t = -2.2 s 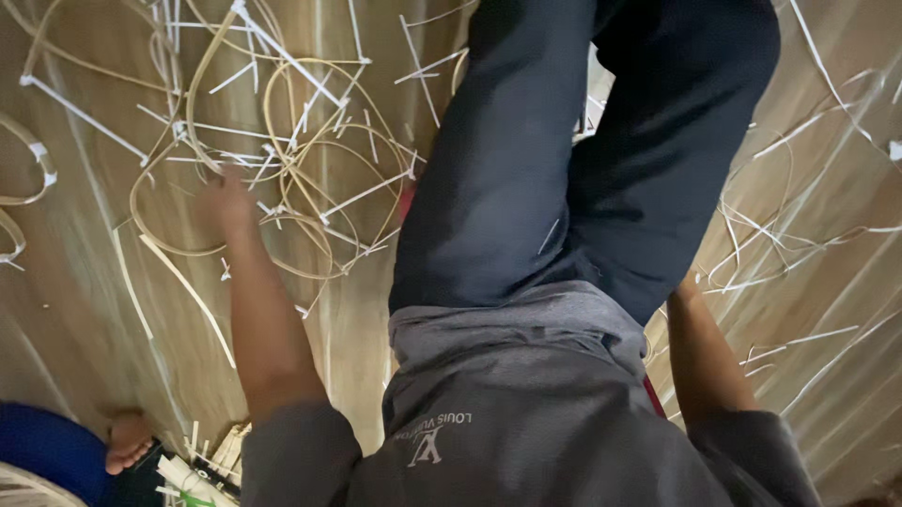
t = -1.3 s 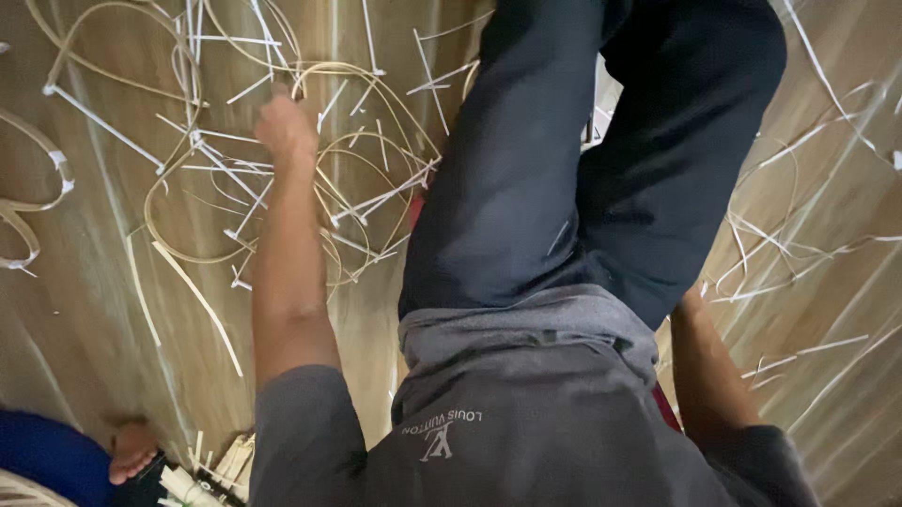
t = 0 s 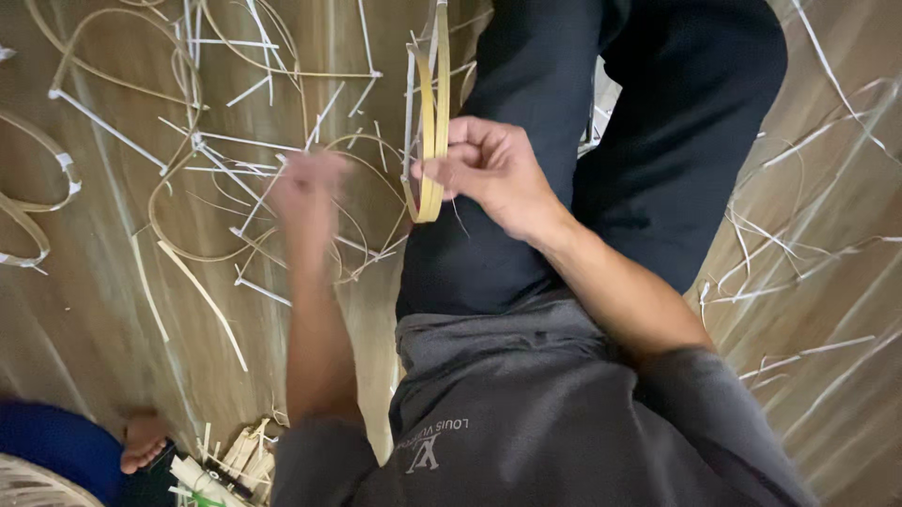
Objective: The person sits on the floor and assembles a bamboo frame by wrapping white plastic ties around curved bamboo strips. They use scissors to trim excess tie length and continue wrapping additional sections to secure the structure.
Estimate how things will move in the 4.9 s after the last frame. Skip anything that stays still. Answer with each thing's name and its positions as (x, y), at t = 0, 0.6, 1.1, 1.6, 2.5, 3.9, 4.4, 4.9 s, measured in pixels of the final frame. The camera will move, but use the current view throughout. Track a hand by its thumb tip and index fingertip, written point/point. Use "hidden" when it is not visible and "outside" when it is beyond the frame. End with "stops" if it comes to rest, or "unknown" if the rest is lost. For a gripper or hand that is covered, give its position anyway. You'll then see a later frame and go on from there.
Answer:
bundle of curved bamboo strips: (430, 120) (460, 129) (461, 140) (456, 143) (205, 156) (406, 167) (416, 177) (417, 183)
left hand: (329, 165)/(339, 170) (371, 133)/(371, 131) (442, 209)/(443, 196) (465, 218)/(459, 199) (280, 223)/(267, 219) (383, 187)/(398, 204) (400, 199)/(406, 210) (412, 197)/(416, 200)
right hand: (431, 168)/(423, 152) (466, 179)/(457, 161) (472, 195)/(463, 179) (476, 196)/(467, 173) (427, 131)/(425, 83) (445, 153)/(422, 149) (447, 174)/(418, 164) (441, 192)/(426, 181)

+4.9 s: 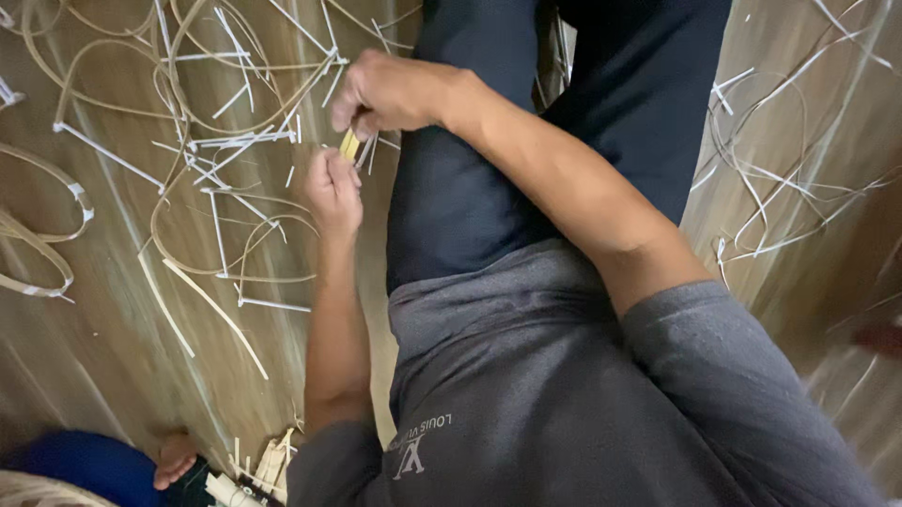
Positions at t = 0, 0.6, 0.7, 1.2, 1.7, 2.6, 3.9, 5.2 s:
bundle of curved bamboo strips: (351, 142) (345, 133) (347, 137) (350, 132) (356, 121) (359, 94) (372, 100) (378, 108)
left hand: (335, 153)/(345, 159) (335, 150)/(340, 161) (337, 152)/(341, 162) (341, 144)/(351, 148) (343, 133)/(352, 150) (335, 106)/(347, 122) (354, 112)/(363, 123) (369, 119)/(375, 134)
right hand: (359, 135)/(336, 124) (360, 128)/(334, 118) (361, 133)/(337, 124) (364, 132)/(338, 124) (374, 123)/(344, 115) (384, 89)/(354, 69) (395, 97)/(387, 85) (394, 103)/(389, 93)

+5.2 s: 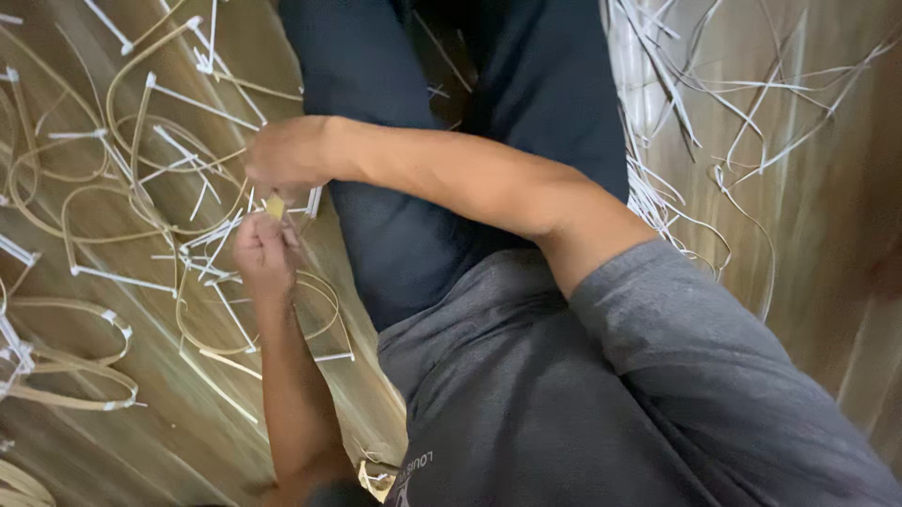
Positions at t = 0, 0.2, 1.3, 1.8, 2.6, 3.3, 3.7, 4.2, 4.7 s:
bundle of curved bamboo strips: (276, 206) (276, 207) (311, 189) (323, 184) (330, 186) (330, 192) (308, 222) (462, 291) (518, 337)
white plastic tie: hidden hidden hidden hidden hidden (676, 1) (831, 32) (522, 497) (535, 413)
left hand: (271, 219)/(284, 229) (270, 215)/(281, 231) (298, 224)/(315, 243) (314, 224)/(329, 239) (321, 225)/(339, 242) (323, 236)/(337, 248) (304, 275)/(322, 290) (443, 392)/(438, 363) (490, 407)/(486, 399)
right hand: (288, 195)/(281, 188) (278, 196)/(280, 192) outside outside (596, 90)/(616, 68) (675, 7)/outside (839, 48)/(831, 37) (588, 478)/(578, 461) (537, 434)/(534, 424)

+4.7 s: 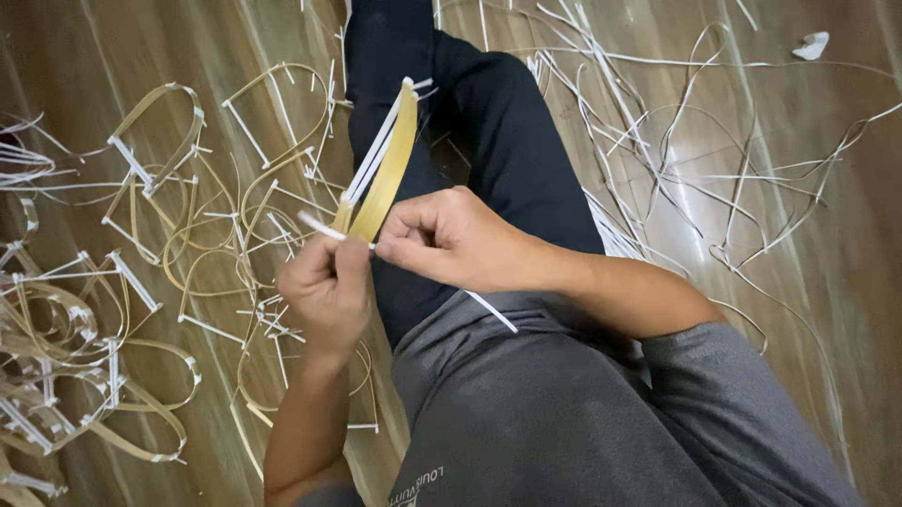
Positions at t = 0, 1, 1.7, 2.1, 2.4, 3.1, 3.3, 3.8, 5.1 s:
bundle of curved bamboo strips: (381, 172) (313, 163) (416, 198) (426, 197) (430, 202) (431, 190) (512, 243) (413, 174) (390, 162)
white plastic tie: (402, 261) (422, 225) (399, 251) (405, 249) (412, 251) (357, 266) (394, 226) (342, 184) (363, 251)
left hand: (354, 240)/(364, 258) (265, 220)/(292, 244) (358, 243)/(372, 271) (371, 240)/(384, 265) (382, 242)/(391, 264) (353, 254)/(367, 272) (416, 263)/(428, 292) (354, 209)/(375, 211) (318, 214)/(326, 230)
right hand: (386, 252)/(393, 259) (549, 215)/(551, 211) (411, 259)/(421, 280) (416, 260)/(431, 277) (426, 261)/(451, 275) (429, 227)/(413, 231) (387, 201)/(377, 196) (423, 274)/(400, 208) (398, 251)/(389, 237)

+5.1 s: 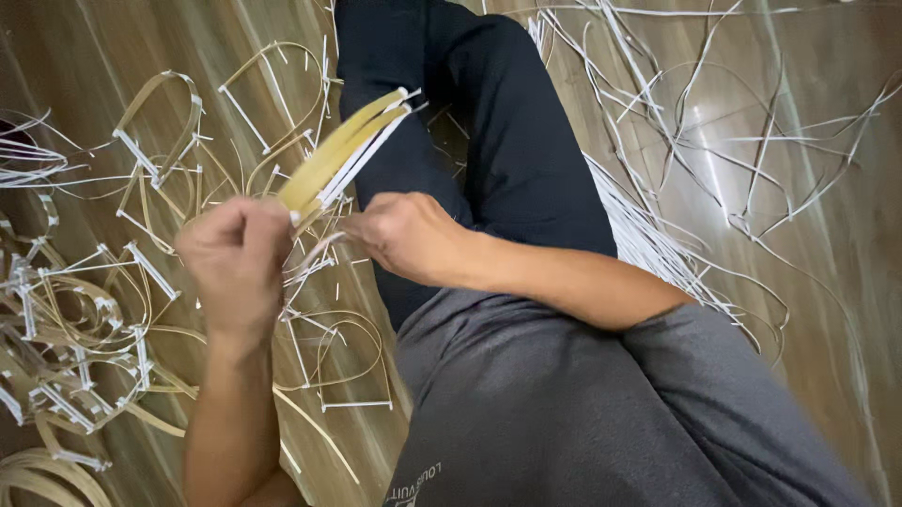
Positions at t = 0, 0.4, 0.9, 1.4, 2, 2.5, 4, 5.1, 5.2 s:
bundle of curved bamboo strips: (341, 152) (179, 135) (344, 163) (418, 219) (286, 153) (304, 146) (346, 155) (307, 149) (313, 143)
white plastic tie: (321, 246) (315, 197) (328, 240) (294, 227) (309, 240) (157, 208) (343, 234) (320, 221) (297, 218)
left hand: (266, 211)/(278, 227) (136, 169)/(159, 181) (292, 219)/(307, 232) (332, 268)/(360, 277) (376, 254)/(362, 269) (246, 204)/(265, 227) (320, 215)/(314, 232) (398, 249)/(397, 249) (389, 246)/(385, 247)
right hand: (359, 244)/(349, 231) (471, 356)/(435, 283) (354, 256)/(353, 265) (287, 201)/(282, 199) (336, 265)/(326, 243) (337, 240)/(327, 233) (359, 246)/(354, 259) (359, 256)/(340, 211) (339, 258)/(329, 240)

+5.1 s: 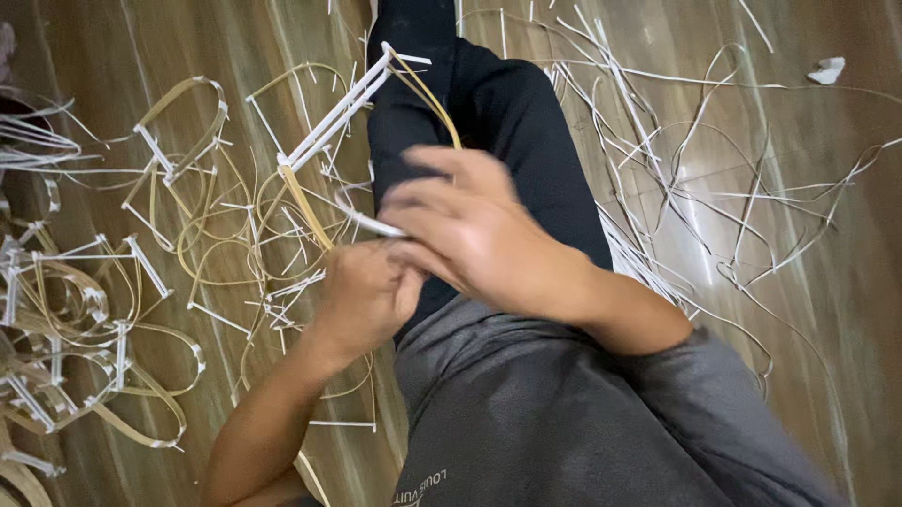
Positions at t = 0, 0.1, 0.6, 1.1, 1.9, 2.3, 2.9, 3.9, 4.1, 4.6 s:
bundle of curved bamboo strips: (352, 162) (357, 157) (362, 165) (316, 149) (443, 230) (402, 197) (262, 145) (306, 142) (386, 184) (432, 243)
white plastic tie: (369, 221) (348, 217) (355, 227) (360, 228) (345, 232) (324, 214) (387, 248) (363, 218) (357, 246) (345, 242)
left hand: (421, 260)/(420, 260) (412, 257)/(409, 258) (315, 202)/(328, 221) (267, 182)/(270, 215) (385, 265)/(400, 278) (363, 242)/(379, 254) (323, 214)/(316, 218) (253, 182)/(255, 202) (334, 233)/(330, 252) (376, 285)/(384, 300)
right hand: (398, 256)/(389, 214) (380, 256)/(373, 239) (387, 265)/(377, 259) (445, 349)/(422, 281) (341, 213)/(328, 206) (409, 274)/(397, 238) (416, 263)/(402, 253) (413, 342)/(406, 302) (363, 268)/(362, 241) (328, 218)/(323, 213)

